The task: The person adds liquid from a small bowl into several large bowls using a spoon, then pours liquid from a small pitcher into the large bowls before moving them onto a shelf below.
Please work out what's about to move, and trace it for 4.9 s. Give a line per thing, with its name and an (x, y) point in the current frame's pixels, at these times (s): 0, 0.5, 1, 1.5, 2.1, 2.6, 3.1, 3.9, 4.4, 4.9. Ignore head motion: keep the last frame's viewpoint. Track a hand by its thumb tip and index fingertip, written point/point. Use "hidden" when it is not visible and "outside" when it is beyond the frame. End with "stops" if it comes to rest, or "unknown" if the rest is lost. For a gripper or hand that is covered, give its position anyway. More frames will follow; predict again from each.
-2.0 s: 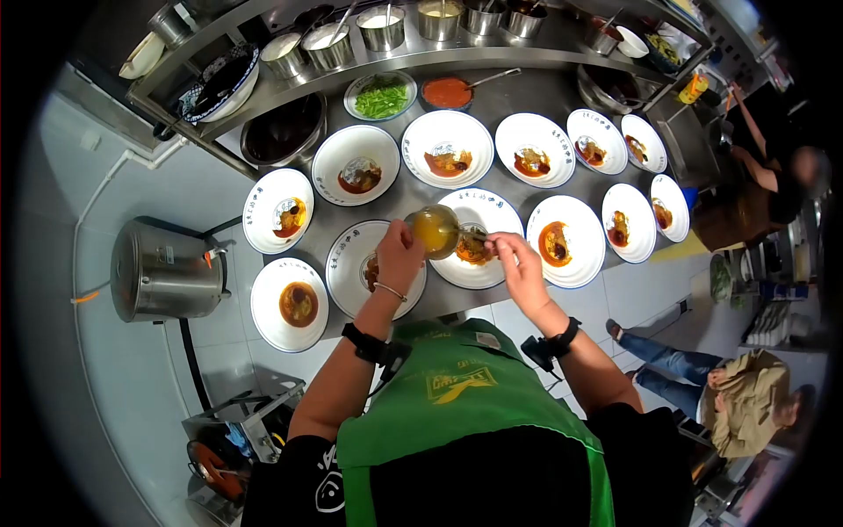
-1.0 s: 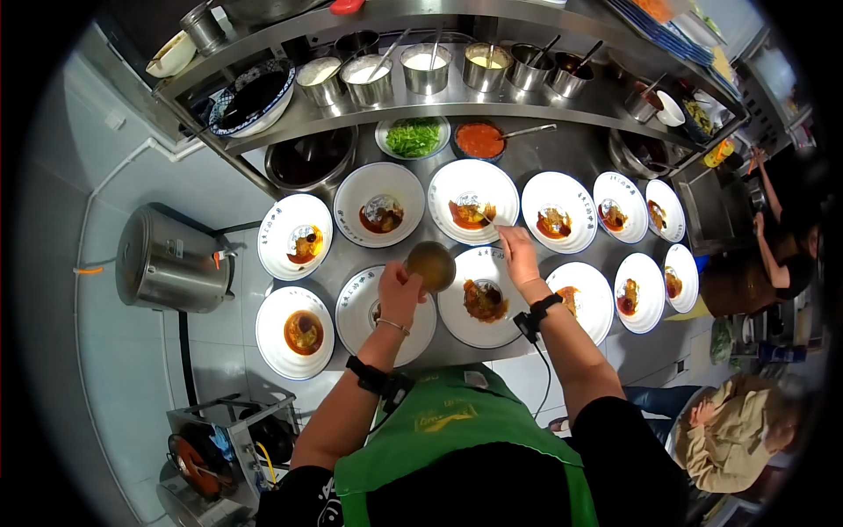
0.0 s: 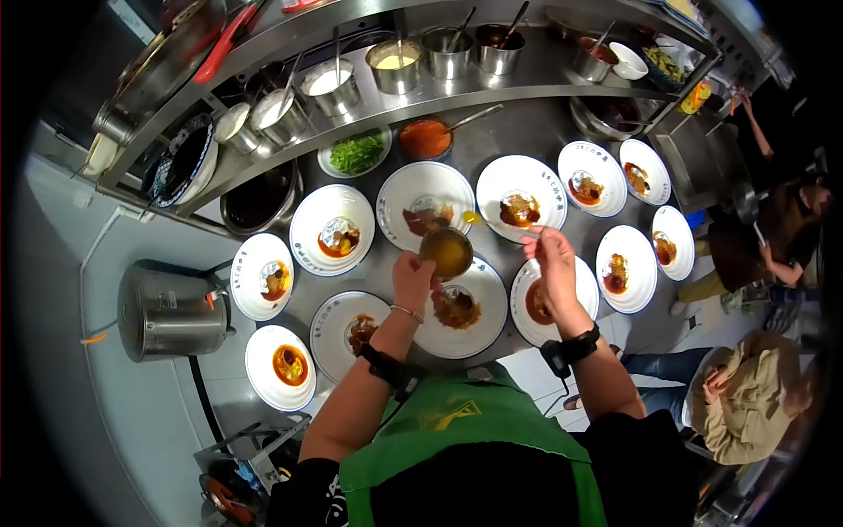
small metal cup of yellow liquid: (445, 253) (456, 260) (464, 292) (489, 318) (528, 300) (565, 272) (584, 267) (572, 240) (590, 241) (612, 245)
small metal spoon: (498, 224) (513, 239) (504, 315) (572, 334) (577, 325) (655, 286) (644, 276) (653, 199) (653, 251) (695, 254)
left hand: (430, 259)/(423, 261) (443, 267)/(434, 269) (452, 313)/(444, 317) (482, 353)/(474, 355) (541, 327)/(533, 330) (594, 285)/(590, 287) (615, 275)/(613, 275) (605, 245)/(601, 246) (623, 246)/(622, 246) (645, 246)/(642, 246)
right hand: (547, 228)/(532, 228) (561, 241)/(546, 241) (543, 312)/(528, 311) (594, 349)/(589, 342) (614, 318)/(601, 319) (668, 292)/(664, 286) (666, 272)/(657, 273) (678, 210)/(670, 207) (675, 250)/(665, 250) (701, 265)/(698, 260)

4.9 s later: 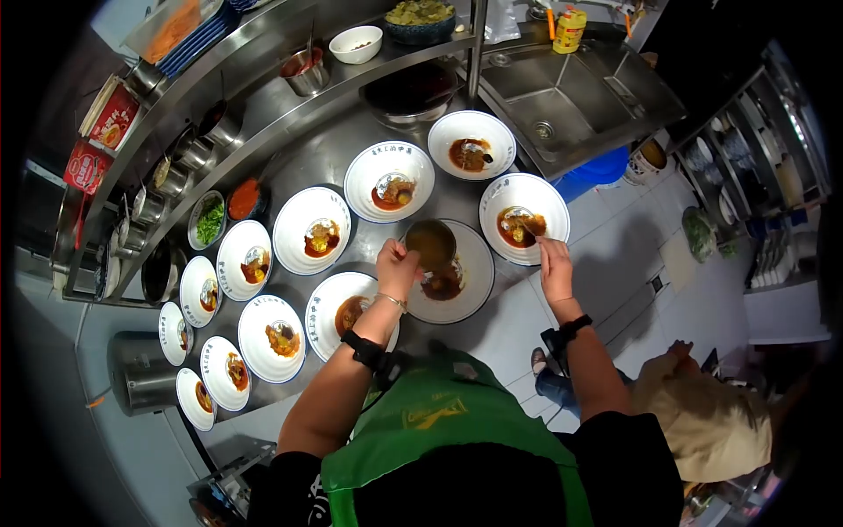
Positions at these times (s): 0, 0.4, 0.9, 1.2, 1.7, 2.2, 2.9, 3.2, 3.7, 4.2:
small metal cup of yellow liquid: (429, 245) (439, 250) (440, 240) (431, 235) (427, 214) (284, 143) (262, 99) (262, 99) (262, 99) hidden
small metal spoon: (529, 229) (465, 259) (470, 232) (487, 147) hidden hidden hidden hidden hidden hidden
left hand: (415, 247)/(404, 249) (419, 255)/(411, 257) (414, 246)/(408, 248) (410, 232)/(403, 233) (415, 206)/(408, 206) (266, 139)/(265, 142) (305, 233)/(308, 230) (302, 350)/(307, 347) (293, 497)/(294, 493) (299, 524)/(300, 521)
right hand: (544, 241)/(540, 235) (487, 263)/(481, 259) (518, 233)/(503, 233) (509, 160)/(504, 152) (514, 139)/(504, 144) (497, 174)/(490, 179) (437, 230)/(431, 237) (384, 307)/(382, 314) (286, 456)/(290, 459) (227, 443)/(229, 439)

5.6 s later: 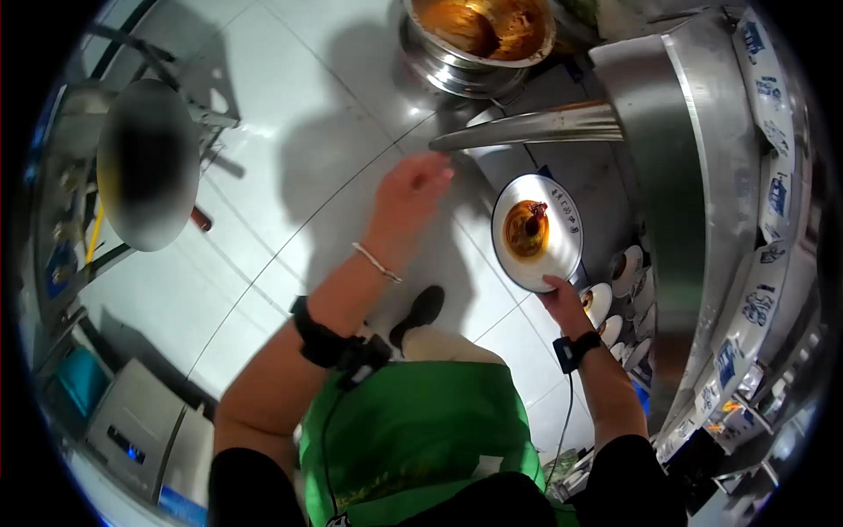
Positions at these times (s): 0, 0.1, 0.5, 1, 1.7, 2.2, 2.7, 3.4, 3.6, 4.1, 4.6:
large blue-and-white bowl: (537, 233) (547, 210) (590, 204) (623, 213) (586, 198) (571, 198) (571, 198) hidden hidden hidden hidden
large blue-and-white bowl: (757, 321) (757, 321) (757, 321) (757, 321) (757, 321) (757, 321) (757, 321) (757, 321) (752, 321) (690, 352) (529, 271)
left hand: (442, 174)/(438, 156) (500, 162)/(482, 117) (568, 135)/(553, 73) (566, 131)/(550, 77) (539, 164)/(536, 130) (555, 162)/(552, 129) (541, 144)/(535, 111) (572, 142)/(561, 84) (571, 143)/(562, 84) (560, 154)/(562, 85) (555, 151)/(564, 85)
right hand: (546, 273)/(542, 266) (551, 252)/(549, 245) (569, 221)/(565, 212) (589, 206)/(594, 205) (620, 190)/(623, 193) (629, 204)/(630, 205) (586, 185)/(590, 178) (695, 454)/(663, 433) (732, 396)/(721, 375) (640, 464)/(646, 425) (558, 332)/(552, 326)

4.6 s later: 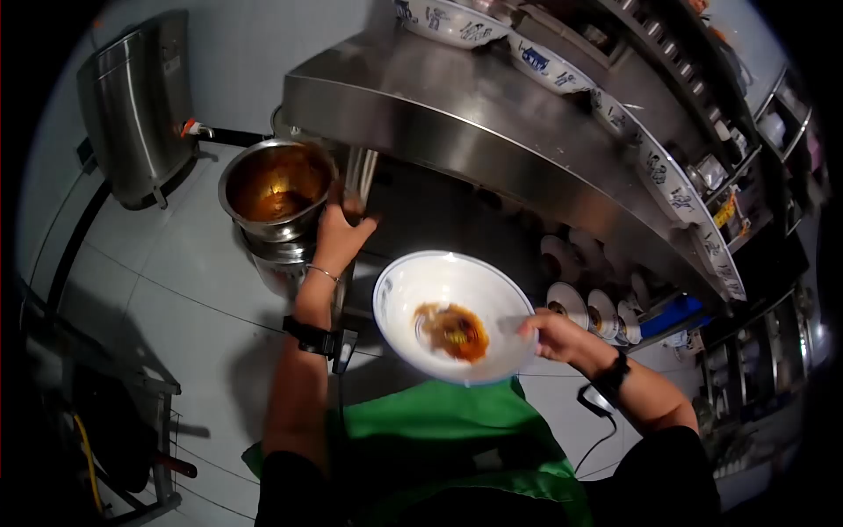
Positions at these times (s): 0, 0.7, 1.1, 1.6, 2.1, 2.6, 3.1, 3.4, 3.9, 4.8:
large blue-and-white bowl: (454, 318) (444, 198) (431, 171) hidden hidden hidden (429, 174) hidden hidden hidden
large blue-and-white bowl: hidden hidden hidden hidden (676, 175) (661, 164) (541, 334) (501, 287) (509, 270) (523, 243)
left hand: (374, 217)/(342, 174) (371, 210)/(335, 178) (369, 214)/(331, 178) (371, 214)/(336, 182) (375, 205)/(338, 171) (372, 207)/(335, 171) (371, 214)/(336, 170) (373, 215)/(341, 186) (367, 212)/(345, 196) (372, 212)/(338, 177)
right hand: (521, 328)/(514, 330) (452, 224)/(447, 225) (434, 196)/(437, 187) (448, 302)/(430, 304) (716, 212)/(690, 224) (704, 228)/(685, 222) (616, 362)/(587, 351) (535, 319)/(521, 319) (514, 269)/(506, 267) (672, 188)/(628, 204)

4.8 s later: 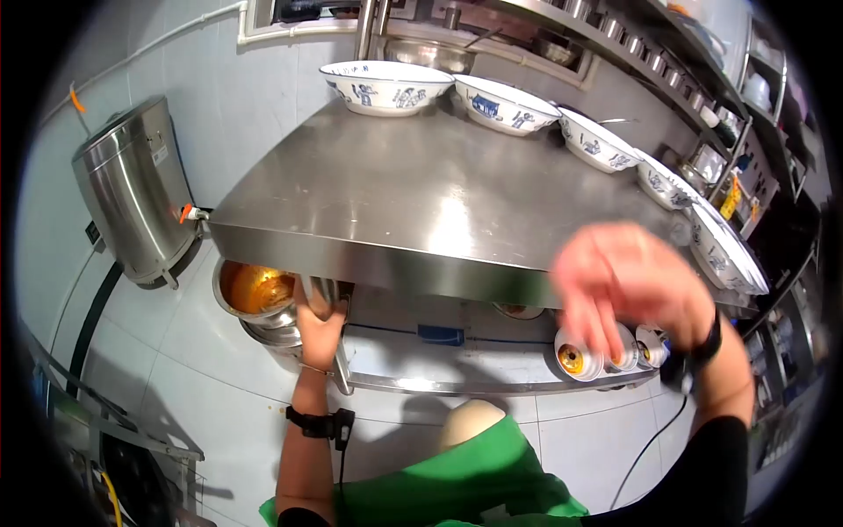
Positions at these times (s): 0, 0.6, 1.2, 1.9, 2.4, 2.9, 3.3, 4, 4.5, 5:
large blue-and-white bowl: (386, 87) (378, 85) (116, 226) (439, 380) (443, 340) (446, 310) (448, 290) stops
large blue-and-white bowl: (724, 250) (724, 250) (724, 250) (724, 250) (724, 250) (724, 250) (574, 356) (401, 306) (387, 294) (375, 284)
left hand: (342, 303)/(307, 272) (339, 299)/(296, 268) (346, 306)/(296, 272) (347, 311)/(312, 274) (343, 305)/(328, 298) (345, 299)/(320, 282) (345, 302)/(312, 272) (339, 301)/(305, 274) (338, 309)/(314, 293) (338, 302)/(299, 273)
right hand: (615, 264)/(561, 291) (420, 76)/(410, 83) (176, 197)/(190, 200) (501, 377)/(498, 380) (465, 313)/(461, 315) (464, 351)/(458, 354) (582, 387)/(570, 383) (433, 317)/(424, 323) (400, 278)/(393, 281) (431, 323)/(425, 328)

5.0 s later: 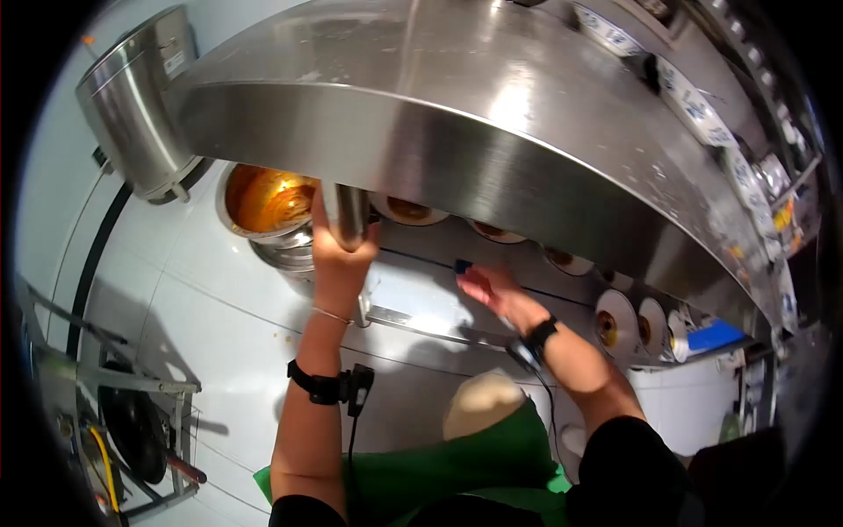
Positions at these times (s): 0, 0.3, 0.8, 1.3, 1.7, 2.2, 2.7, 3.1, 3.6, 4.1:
large blue-and-white bowl: (617, 39) (617, 39) (667, 351) (600, 344) (579, 327) stops
large blue-and-white bowl: (694, 103) (694, 103) (694, 103) (694, 103) (694, 103) (694, 103) (747, 239) (751, 381) (630, 409) (486, 303)
left hand: (374, 226)/(325, 184) (380, 219)/(344, 185) (385, 223)/(345, 186) (379, 220)/(352, 200) (377, 217)/(350, 202) (368, 220)/(344, 203) (372, 219)/(334, 187) (364, 226)/(349, 221) (376, 223)/(361, 231) (384, 218)/(352, 194)
right hand: (479, 262)/(470, 267) (585, 389)/(573, 384) (665, 401)/(644, 392) (587, 387)/(578, 382) (563, 359)/(552, 356) (581, 356)/(571, 360) (792, 419)/(763, 375) unknown

